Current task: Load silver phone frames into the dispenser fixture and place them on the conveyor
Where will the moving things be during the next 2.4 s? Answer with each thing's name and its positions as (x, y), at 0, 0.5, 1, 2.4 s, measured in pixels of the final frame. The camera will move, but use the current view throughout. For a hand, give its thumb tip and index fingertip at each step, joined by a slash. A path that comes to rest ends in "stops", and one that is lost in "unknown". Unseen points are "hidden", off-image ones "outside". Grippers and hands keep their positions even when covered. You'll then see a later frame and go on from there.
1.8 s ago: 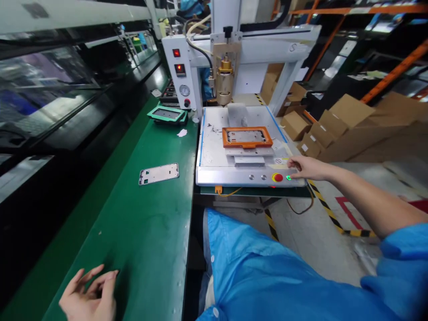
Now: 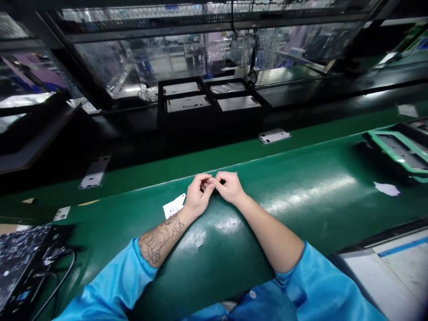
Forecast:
left hand: (213, 183)/(210, 177) (217, 184)/(214, 184) (220, 185)/(216, 187) (220, 184)/(214, 188)
right hand: (209, 177)/(219, 187) (210, 185)/(225, 185) (212, 188)/(226, 186) (210, 189)/(226, 185)

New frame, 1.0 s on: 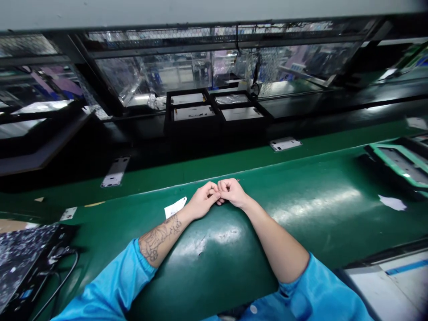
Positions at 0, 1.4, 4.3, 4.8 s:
silver phone frame: (115, 171) (115, 171) (248, 203) (253, 208)
left hand: (223, 192)/(218, 193) (222, 191)/(216, 194) (218, 204)/(215, 180) (222, 205)/(214, 181)

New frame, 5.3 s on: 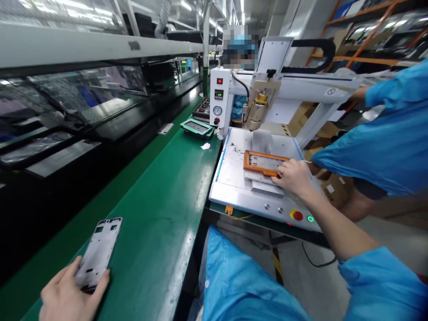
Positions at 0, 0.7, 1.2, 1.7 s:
silver phone frame: (92, 256) (97, 254) (97, 252) (68, 266)
orange hinged fixture lid: (269, 163) (269, 144) (273, 143) (273, 143)
right hand: (274, 176)/(282, 179) (281, 141)/(288, 145) unknown

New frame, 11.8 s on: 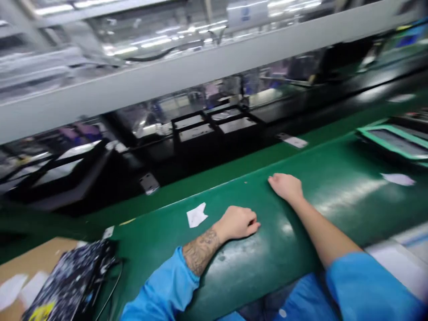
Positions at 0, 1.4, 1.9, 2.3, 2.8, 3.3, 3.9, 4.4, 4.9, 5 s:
silver phone frame: hidden hidden outside (405, 221) (333, 199) (320, 191) stops
silver phone frame: (149, 184) (241, 203) (272, 212) (289, 225) (289, 225) (280, 222) outside outside outside outside
left hand: (256, 221)/(250, 220) (232, 204)/(227, 187) (263, 226)/(254, 209) (263, 225)/(259, 216) (256, 215)/(254, 207) (263, 226)/(260, 212) (258, 228)/(252, 213) (255, 228)/(246, 212) stops

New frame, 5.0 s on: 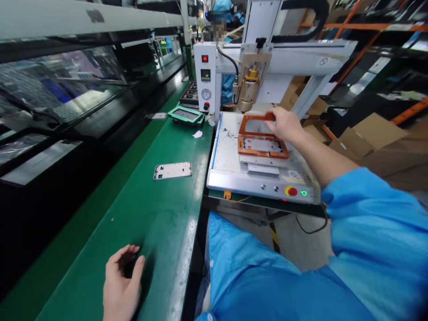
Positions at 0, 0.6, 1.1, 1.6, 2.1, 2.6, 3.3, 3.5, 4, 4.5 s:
silver phone frame: (173, 170) (173, 170) (173, 170) (134, 179) outside stops
orange hinged fixture lid: (261, 126) (259, 139) (259, 139) (259, 139) (259, 139) hidden hidden hidden hidden hidden
left hand: (143, 255)/(129, 247) (140, 252)/(130, 250) (146, 250)/(136, 242) (148, 249)/(143, 238) (151, 249)/(144, 235) (97, 246)/(94, 243) (76, 253)/(77, 249) (78, 253)/(78, 250) (76, 252)/(75, 257) (79, 251)/(78, 256)
right hand: (265, 124)/(266, 117) (304, 194)/(320, 191) (234, 211)/(229, 203) (157, 181)/(158, 161) (111, 195)/(106, 181) (98, 205)/(88, 196) (73, 254)/(77, 248) (72, 254)/(76, 247) (68, 252)/(78, 249) (72, 252)/(85, 248)

